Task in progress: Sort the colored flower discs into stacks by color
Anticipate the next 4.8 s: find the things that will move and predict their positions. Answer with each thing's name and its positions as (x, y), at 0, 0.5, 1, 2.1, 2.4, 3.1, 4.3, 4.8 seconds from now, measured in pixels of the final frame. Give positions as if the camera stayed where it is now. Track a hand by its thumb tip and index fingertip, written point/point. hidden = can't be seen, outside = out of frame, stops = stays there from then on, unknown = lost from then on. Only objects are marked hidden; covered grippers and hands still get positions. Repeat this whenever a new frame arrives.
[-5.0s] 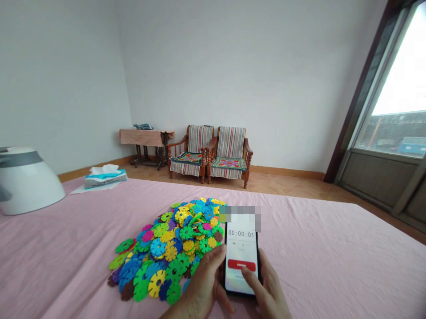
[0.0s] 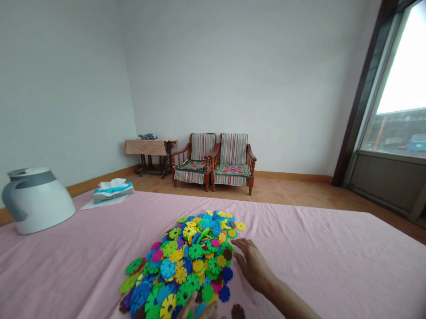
pile of colored flower discs: (185, 263) (187, 253) (186, 251) (178, 247) (173, 243) (170, 245) (175, 247) (175, 247)
light blue flower disc: hidden hidden hidden hidden hidden hidden (229, 228) (243, 244)
right hand: (238, 253)/(229, 246) (235, 257)/(227, 253) (234, 262)/(223, 259) (207, 229)/(212, 221) (198, 233)/(203, 223) (223, 259)/(218, 240) (231, 228)/(228, 232) (247, 238)/(247, 243)

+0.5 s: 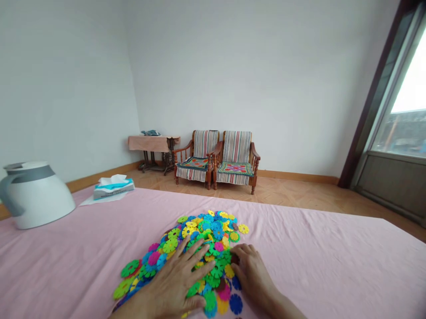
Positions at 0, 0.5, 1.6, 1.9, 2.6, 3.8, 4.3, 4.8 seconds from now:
pile of colored flower discs: (186, 257) (185, 255) (176, 250) (171, 247) (167, 250) (171, 254) stops
light blue flower disc: hidden hidden hidden hidden hidden (231, 230) (247, 249) (249, 251)
left hand: (206, 307)/(218, 263) (215, 289)/(223, 256) (226, 287)/(236, 270) (204, 277)/(224, 268) (207, 294)/(221, 268) (206, 287)/(222, 272) (209, 297)/(227, 289) (210, 295)/(224, 289)
right hand: (237, 263)/(229, 258) (236, 268)/(225, 264) (208, 231)/(213, 221) (198, 235)/(204, 224) (224, 264)/(219, 243) (234, 230)/(230, 234) (251, 242)/(250, 247) (253, 250)/(251, 248)

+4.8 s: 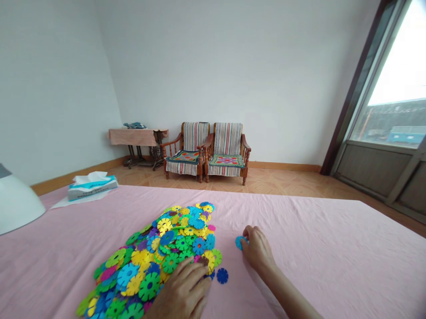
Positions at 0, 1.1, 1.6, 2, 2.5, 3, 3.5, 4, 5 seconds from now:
medium blue flower disc: hidden hidden (185, 224) (203, 224) (250, 230) (263, 244) stops
left hand: (202, 291)/(217, 284) (195, 228)/(199, 232) (188, 224)/(190, 226) (200, 223)/(199, 226) (223, 254)/(226, 253) (224, 297)/(232, 289) (217, 292)/(230, 282) (193, 252)/(201, 249) (208, 264)/(216, 265)
right hand: (245, 241)/(243, 239) (250, 230)/(249, 236) (249, 231)/(247, 237) (249, 230)/(246, 233) (249, 229)/(249, 231) (265, 240)/(264, 243) (268, 236)/(270, 241) (265, 229)/(266, 237) (221, 272)/(214, 265)

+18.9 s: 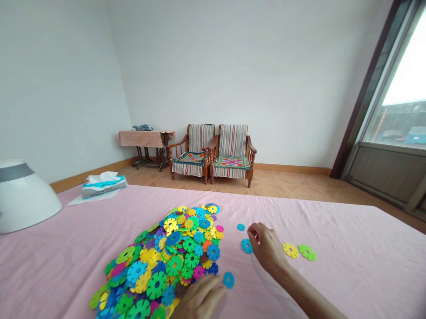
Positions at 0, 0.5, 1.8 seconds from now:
small pink disc: (220, 229) (220, 229) (253, 220)
right hand: (253, 232)/(250, 237) (254, 252)/(251, 260) (255, 219)/(256, 221)

